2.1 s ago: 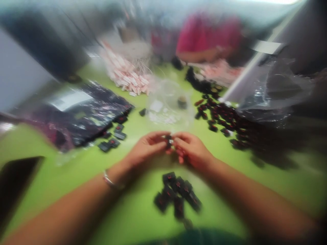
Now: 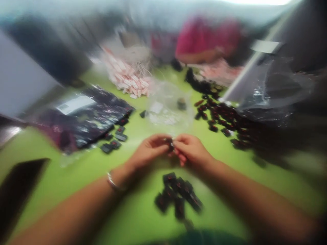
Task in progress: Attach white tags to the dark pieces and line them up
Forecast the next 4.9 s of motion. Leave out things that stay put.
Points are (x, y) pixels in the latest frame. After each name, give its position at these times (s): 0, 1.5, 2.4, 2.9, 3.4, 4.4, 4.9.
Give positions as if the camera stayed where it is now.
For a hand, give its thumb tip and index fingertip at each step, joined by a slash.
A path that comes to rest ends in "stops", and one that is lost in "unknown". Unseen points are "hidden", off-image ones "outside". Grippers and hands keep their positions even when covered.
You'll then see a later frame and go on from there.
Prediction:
small dark piece with red mark: (171, 145) (170, 143) (171, 173) stops
small dark piece with red mark: (144, 114) (144, 114) (144, 114) (150, 125) (158, 139) (164, 143) (162, 143)
left hand: (169, 148)/(171, 139) (171, 146)/(170, 138) (150, 132)/(152, 131) (146, 120)/(148, 119) (162, 139)/(165, 131) (165, 145)/(169, 136) (162, 144)/(167, 134)
right hand: (172, 143)/(175, 146) (173, 142)/(175, 147) (172, 162)/(178, 164) (180, 142)/(178, 144) (177, 139)/(177, 141) (170, 146)/(172, 150) (167, 140)/(173, 143)

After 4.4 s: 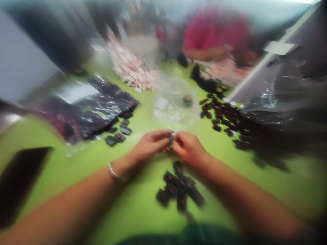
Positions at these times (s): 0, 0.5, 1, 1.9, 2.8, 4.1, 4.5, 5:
small dark piece with red mark: (171, 139) (170, 138) (157, 125) (170, 136) (170, 137) (174, 142) stops
left hand: (171, 141)/(174, 132) (169, 139)/(173, 130) (159, 126)/(159, 118) (170, 137)/(173, 130) (171, 139)/(173, 129) (174, 144)/(177, 135) stops
right hand: (174, 142)/(177, 146) (173, 136)/(178, 139) (179, 135)/(177, 138) (176, 136)/(176, 138) (173, 135)/(174, 138) (175, 142)/(179, 143) stops

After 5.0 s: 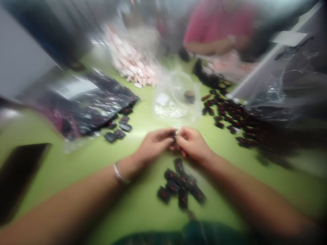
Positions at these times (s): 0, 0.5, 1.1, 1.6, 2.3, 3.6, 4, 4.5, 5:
small dark piece with red mark: (174, 137) (174, 136) (174, 134) (176, 137) (182, 161) stops
bunch of small dark pieces: hidden hidden hidden hidden hidden (129, 106) (136, 117) (125, 122) (125, 122)
left hand: (176, 140)/(178, 131) (175, 138)/(177, 130) (175, 138)/(177, 128) (175, 141)/(177, 130) (154, 120)/(154, 123) (133, 104)/(128, 100) (142, 121)/(141, 115) (154, 131)/(155, 129) (158, 129)/(163, 117)
right hand: (176, 138)/(179, 141) (175, 134)/(179, 139) (175, 133)/(179, 139) (178, 137)/(181, 140) (179, 134)/(176, 136) (178, 136)/(176, 139) (179, 135)/(177, 138) (183, 130)/(180, 131) (167, 137)/(169, 139)

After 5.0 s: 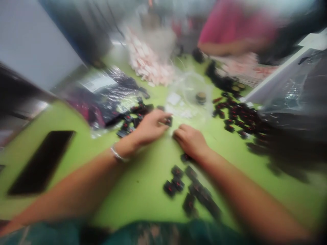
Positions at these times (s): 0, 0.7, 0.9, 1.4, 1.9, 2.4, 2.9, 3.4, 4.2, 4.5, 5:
small dark piece with red mark: (168, 121) (180, 132) (180, 131) (180, 134) (174, 123) (173, 124) (180, 131) (181, 133) (181, 134) (178, 132) (181, 133)
left hand: (168, 127)/(173, 116) (180, 139)/(184, 126) (181, 139)/(184, 126) (180, 141)/(184, 128) (176, 131)/(176, 118) (175, 131)/(175, 118) (180, 138)/(182, 126) (180, 141)/(183, 128) (182, 141)/(183, 128) (180, 138)/(180, 125) (181, 138)/(183, 126)
right hand: (176, 135)/(177, 138) (186, 131)/(184, 134) (185, 131)/(183, 134) (183, 134)/(186, 132) (191, 125)/(192, 127) (192, 134)/(190, 136) (190, 132)/(187, 134) (188, 133)/(184, 135) (187, 134)/(184, 135) (185, 137)/(179, 132) (186, 132)/(184, 134)

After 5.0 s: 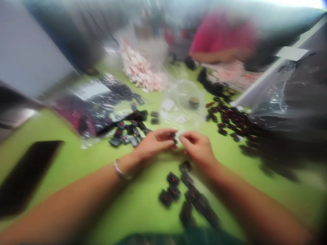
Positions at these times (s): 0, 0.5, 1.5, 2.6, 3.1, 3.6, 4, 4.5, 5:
small dark piece with red mark: (175, 139) (177, 141) (178, 141) (176, 140) (176, 145) (177, 168) stops
clear plastic bag of white tags: (182, 105) (182, 105) (182, 105) (182, 105) (182, 105) (182, 105) (182, 107) (182, 97) (186, 103)
left hand: (175, 144)/(177, 132) (177, 146)/(179, 135) (179, 147)/(180, 138) (177, 144)/(178, 132) (178, 154)/(183, 145) (170, 137)/(173, 131) (171, 141)/(172, 133) (173, 143)/(172, 133) (172, 138)/(177, 130)
right hand: (180, 138)/(179, 140) (178, 142)/(181, 145) (179, 142)/(183, 146) (178, 139)/(182, 145) (186, 141)/(186, 145) (206, 114)/(203, 114) (182, 88)/(186, 87) (195, 96)/(190, 99) (205, 105)/(196, 103)

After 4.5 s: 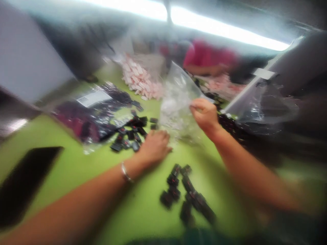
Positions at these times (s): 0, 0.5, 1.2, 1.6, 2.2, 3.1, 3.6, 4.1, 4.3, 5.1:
clear plastic bag of white tags: (180, 105) (183, 111) (186, 109) (182, 112) (183, 112) (185, 97) (184, 104) (179, 97) (179, 97) (183, 113)
left hand: (172, 147)/(171, 138) (171, 142)/(175, 135) (180, 129)/(176, 122) stops
right hand: (191, 105)/(187, 108) (200, 112)/(192, 110) (200, 98)/(196, 96) (188, 117)/(192, 106) (191, 121)/(189, 118) (204, 105)/(199, 111) (203, 117)/(194, 115) (197, 104)/(194, 105) (193, 100)/(191, 101) (201, 102)/(198, 102)

